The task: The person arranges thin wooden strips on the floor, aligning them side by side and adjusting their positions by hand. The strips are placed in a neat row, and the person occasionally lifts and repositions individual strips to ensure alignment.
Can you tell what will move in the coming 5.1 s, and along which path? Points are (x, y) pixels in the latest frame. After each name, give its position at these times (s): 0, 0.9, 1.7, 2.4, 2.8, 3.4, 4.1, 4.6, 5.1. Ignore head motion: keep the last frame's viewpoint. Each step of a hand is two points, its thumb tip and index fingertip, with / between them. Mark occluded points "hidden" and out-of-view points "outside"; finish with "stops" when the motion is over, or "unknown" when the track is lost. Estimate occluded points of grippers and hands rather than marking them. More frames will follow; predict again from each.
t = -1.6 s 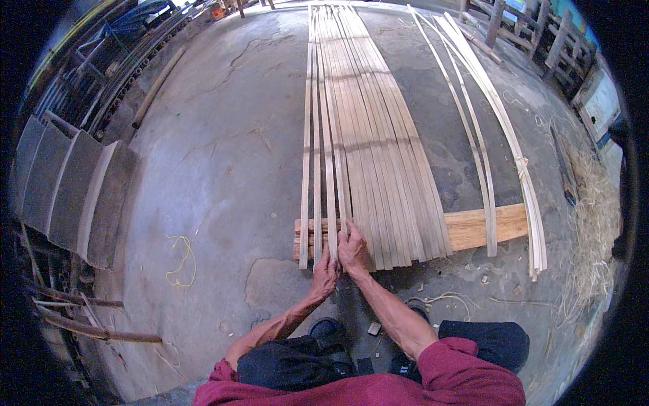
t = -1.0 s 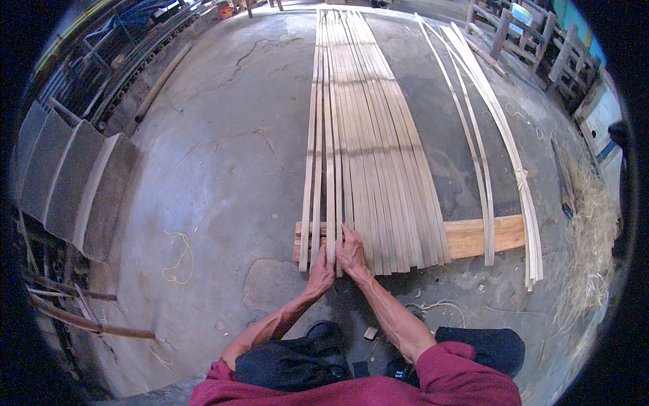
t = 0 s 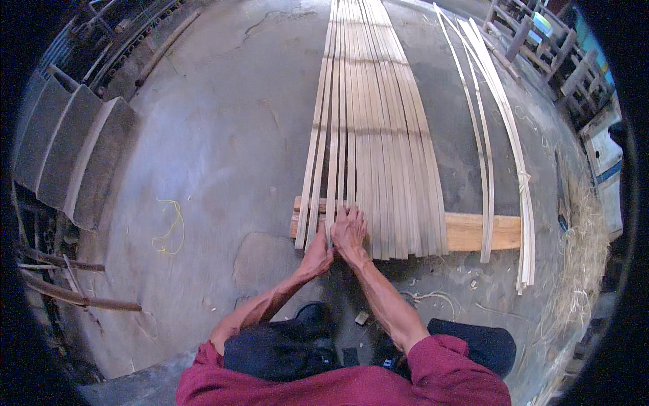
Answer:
left hand: (331, 245)/(323, 217) (337, 245)/(328, 228) (333, 246)/(327, 230) (326, 237)/(327, 230) (329, 237)/(328, 224) (309, 240)/(302, 239) (320, 245)/(318, 242) (315, 244)/(312, 240) (317, 236)/(310, 222)
right hand: (337, 225)/(342, 209) (339, 220)/(345, 203) (359, 221)/(354, 213) (337, 217)/(344, 205) (337, 220)/(343, 208) (325, 232)/(332, 212) (326, 230)/(338, 202) (320, 229)/(325, 205) (330, 218)/(343, 198)

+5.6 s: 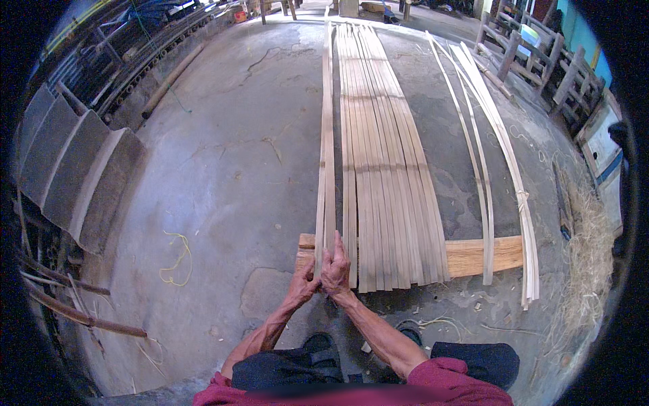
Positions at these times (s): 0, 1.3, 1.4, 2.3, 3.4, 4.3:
thin pale wooden strip: (331, 162) (336, 164) (336, 165) (348, 156) (341, 168) (340, 165)
left hand: (323, 277)/(314, 255) (331, 281)/(329, 271) (328, 281)/(328, 275) (320, 259)/(321, 257) (323, 278)/(311, 255) (306, 285)/(293, 256)
right hand: (325, 248)/(338, 230) (320, 242)/(327, 233) (325, 234)/(332, 223) (345, 237)/(350, 231) (333, 259)/(338, 247) (479, 255)/(486, 247)

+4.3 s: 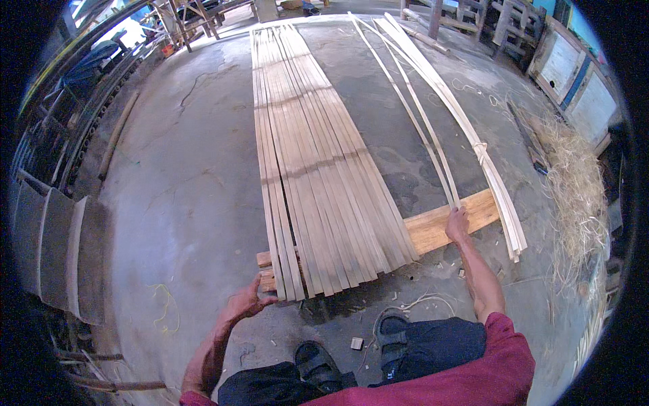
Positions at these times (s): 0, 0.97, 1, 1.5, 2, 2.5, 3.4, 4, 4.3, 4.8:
thin pale wooden strip: (423, 129) (396, 105) (391, 105) (372, 145) (368, 145) (367, 148) stops
thin pale wooden strip: hidden hidden hidden (365, 150) (365, 150) (365, 150) (361, 153) (364, 158) (351, 162) (281, 177)
left hand: (277, 301)/(258, 276) (344, 294)/(340, 261) (344, 296)/(341, 263) (340, 296)/(338, 264) (339, 297)/(337, 266) (340, 296)/(338, 266) (338, 295)/(338, 265) (338, 294)/(337, 265) (321, 240)/(322, 232) (287, 193)/(293, 190)
right hand: (450, 220)/(456, 211) (418, 158)/(417, 155) (414, 166)/(413, 163) (403, 216)/(405, 209) (395, 215)/(399, 203) (390, 226)/(387, 216) (386, 237)/(383, 220) (382, 236)/(384, 217) (372, 265)/(380, 243) (346, 312)/(350, 287)

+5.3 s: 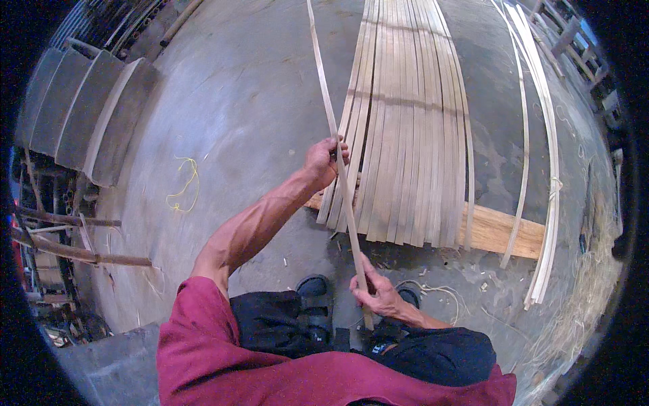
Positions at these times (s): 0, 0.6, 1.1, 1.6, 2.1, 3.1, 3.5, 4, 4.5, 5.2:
thin pale wooden strip: (331, 117) (322, 130) (314, 101) (311, 95) (311, 95) (333, 93) (334, 93) (338, 92) (442, 89) (436, 110)
left hand: (334, 138)/(342, 138) (330, 148)/(341, 152) (334, 157)/(342, 162) (333, 155)/(340, 160) (331, 150)/(334, 155) (349, 163)/(343, 151) (349, 164)/(343, 149) (352, 164)/(350, 152) (414, 147)/(409, 116) unknown
right hand: (354, 292)/(360, 254) (343, 303)/(352, 265) (344, 298)/(348, 268) (346, 290)/(352, 260) (349, 286)/(359, 253) (351, 282)/(345, 271) (352, 282)/(346, 271) (355, 273)/(351, 262) (430, 203)/(440, 183) (431, 186)/(430, 177)

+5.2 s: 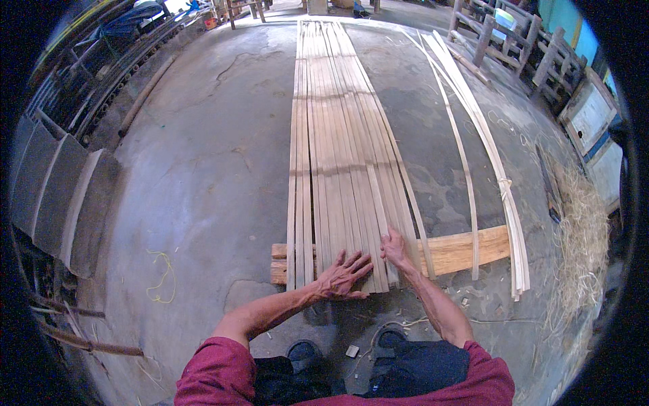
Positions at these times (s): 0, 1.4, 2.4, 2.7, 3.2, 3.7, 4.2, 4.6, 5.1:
thin pale wooden strip: (371, 167) (365, 170) (354, 168) (350, 169) (343, 171) (342, 173) (357, 152) (311, 128) (288, 176)
right hand: (385, 236)/(382, 228) (378, 243)/(382, 226) (366, 241)/(373, 221) (363, 245)/(370, 225) (354, 253)/(361, 230) (351, 255)/(359, 233) (364, 225)/(375, 201) (316, 186)/(319, 169) (289, 257)/(297, 241)

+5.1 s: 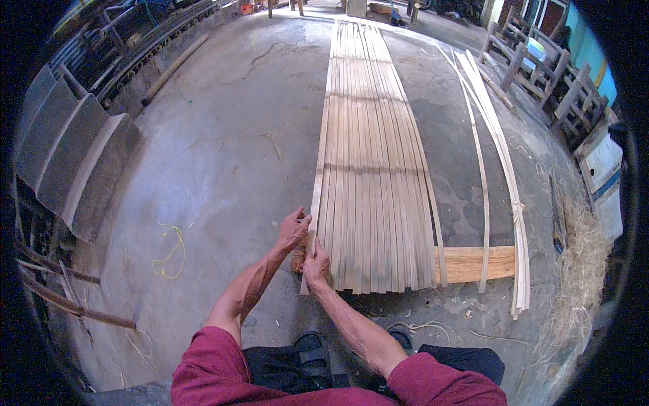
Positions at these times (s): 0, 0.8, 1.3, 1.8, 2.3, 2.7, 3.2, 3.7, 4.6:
thin pale wooden strip: (483, 179) (483, 179) (483, 179) (484, 184) (461, 153) (435, 158) (438, 155) (400, 105) (311, 160)
left hand: (310, 219)/(302, 209) (318, 221)/(317, 209) (317, 222)/(310, 209) (331, 252)/(327, 225) (334, 253)/(328, 225) (332, 257)/(326, 228) (327, 252)/(317, 225) (330, 252)/(321, 224) (305, 213)/(305, 207)
right hand: (307, 247)/(318, 233) (306, 269)/(310, 257) (378, 215)/(375, 207) (475, 267)/(482, 266) (460, 238)/(469, 227) (443, 247)/(450, 236) (445, 239)/(451, 228) (410, 151)/(407, 149) (294, 245)/(299, 231)

